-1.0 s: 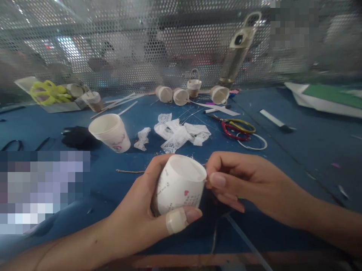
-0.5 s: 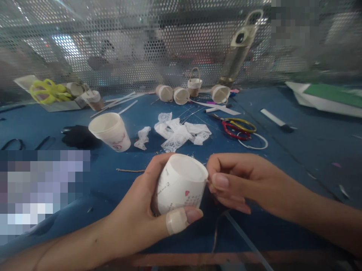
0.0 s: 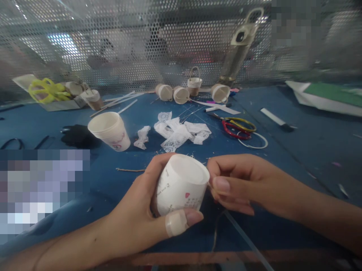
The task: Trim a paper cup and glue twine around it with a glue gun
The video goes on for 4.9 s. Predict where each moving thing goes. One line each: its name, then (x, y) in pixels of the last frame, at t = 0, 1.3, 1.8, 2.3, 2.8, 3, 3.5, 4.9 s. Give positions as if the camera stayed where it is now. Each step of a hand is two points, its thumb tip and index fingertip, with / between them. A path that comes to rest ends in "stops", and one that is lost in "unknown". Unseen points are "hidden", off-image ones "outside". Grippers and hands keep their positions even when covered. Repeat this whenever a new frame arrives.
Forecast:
brown jute twine: (217, 222) (216, 224) (216, 226) (215, 226) (215, 226) (214, 226) (215, 226) (238, 241)
left hand: (198, 211)/(183, 165) (202, 208)/(183, 164) (203, 208)/(185, 165) (205, 214)/(187, 169) (204, 215)/(188, 170) (204, 214)/(188, 170) (202, 216)/(188, 170) (207, 212)/(187, 169)
right hand: (207, 181)/(221, 192) (201, 184)/(214, 190) (204, 182)/(213, 182) (206, 182)/(209, 186) (205, 187)/(208, 189) (206, 187)/(209, 190) (207, 193)/(212, 196) (214, 195)/(211, 196)

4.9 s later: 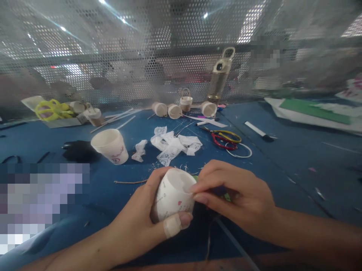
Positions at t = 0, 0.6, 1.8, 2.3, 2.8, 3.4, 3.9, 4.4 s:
white printed paper cup: (175, 195) (175, 203) (165, 189) (170, 192) (170, 191) (168, 194) (168, 188) (168, 188)
brown jute twine: (210, 227) (219, 249) (196, 201) (199, 205) (200, 202) (196, 201) (199, 205) (200, 206)
blue hot glue gun: (210, 211) (210, 211) hidden (211, 189) (262, 156) (250, 201) (249, 208) (248, 210)
left hand: (192, 211)/(178, 178) (193, 218)/(183, 182) (167, 200)/(166, 161) (170, 190)/(170, 167) (169, 193)/(175, 169) (168, 196)/(176, 167) (177, 197)/(169, 165) (175, 199)/(166, 163)

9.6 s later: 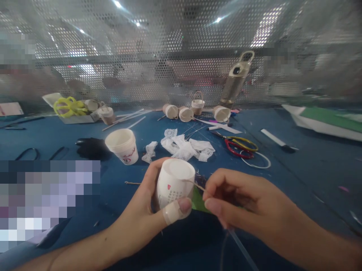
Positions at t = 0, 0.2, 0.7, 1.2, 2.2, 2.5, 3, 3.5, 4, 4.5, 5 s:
white printed paper cup: (175, 187) (179, 191) (184, 198) (187, 203) (191, 208) (191, 207) (191, 205) (187, 196) (184, 194) stops
brown jute twine: (204, 190) (206, 188) (210, 195) (212, 195) (214, 199) (213, 198) (213, 198) (211, 197) (218, 206) (219, 208) (216, 212)
blue hot glue gun: (218, 209) (218, 209) (218, 209) (218, 209) (218, 209) (218, 209) (218, 209) (218, 209) (221, 204) (221, 193) (289, 214)
left hand: (191, 197)/(176, 166) (193, 200)/(181, 168) (193, 208)/(186, 171) (194, 215)/(189, 176) (202, 224)/(196, 180) (198, 224)/(196, 179) (200, 228)/(197, 178) (202, 216)/(194, 174) (188, 206)/(187, 171) (194, 201)/(188, 171) (178, 198)/(183, 168)
right hand: (202, 201)/(208, 207) (207, 190)/(212, 204) (214, 197)/(214, 209) (217, 195)/(219, 208) (217, 194)/(219, 207) (217, 195)/(219, 209) (213, 199)/(218, 212) (212, 196)/(217, 210) (242, 202)/(230, 197) (243, 199)/(237, 193) (223, 249)/(228, 244)

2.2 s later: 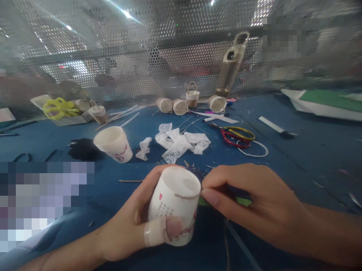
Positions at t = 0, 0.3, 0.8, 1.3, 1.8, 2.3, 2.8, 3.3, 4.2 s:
white printed paper cup: (175, 205) (175, 204) (176, 202) (173, 192) (169, 191) (169, 191) (166, 191) (162, 187) (164, 184)
brown jute twine: (200, 193) (200, 192) (199, 193) (197, 192) (203, 201) (204, 203) (200, 208) (194, 206) (198, 205)
blue hot glue gun: (216, 213) (216, 213) (216, 213) (216, 213) (215, 197) (214, 186) (286, 202) (254, 194) (253, 205)
left hand: (183, 223)/(183, 175) (181, 222)/(183, 174) (183, 226)/(185, 173) (187, 213)/(182, 169) (171, 204)/(174, 166) (176, 198)/(175, 166) (160, 196)/(169, 163) (156, 186)/(165, 158) (168, 186)/(165, 159)
right hand: (203, 189)/(206, 202) (203, 190)/(206, 204) (199, 193)/(205, 207) (197, 191)/(205, 205) (236, 194)/(222, 189) (238, 190)/(230, 185) (220, 240)/(225, 235) (232, 200)/(238, 201) (227, 196)/(246, 202)

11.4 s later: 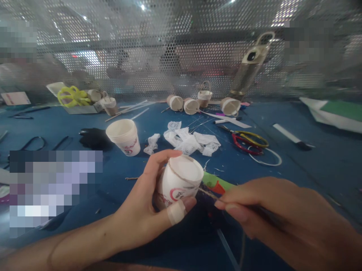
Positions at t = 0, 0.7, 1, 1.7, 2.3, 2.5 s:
white printed paper cup: (180, 182) (188, 184) (189, 187) (191, 193) (194, 196) (194, 197)
brown jute twine: (212, 196) (222, 213) (223, 207) (222, 204) stops
left hand: (194, 199)/(181, 157) (200, 204)/(187, 161) (205, 203)/(187, 162) (201, 213)/(192, 164) (202, 219)/(195, 165) (204, 220)/(196, 166)
right hand: (235, 204)/(224, 213) (265, 236)/(245, 240) (230, 225)/(227, 221) (241, 206)/(239, 223) (238, 204)/(237, 218) (238, 199)/(236, 218)

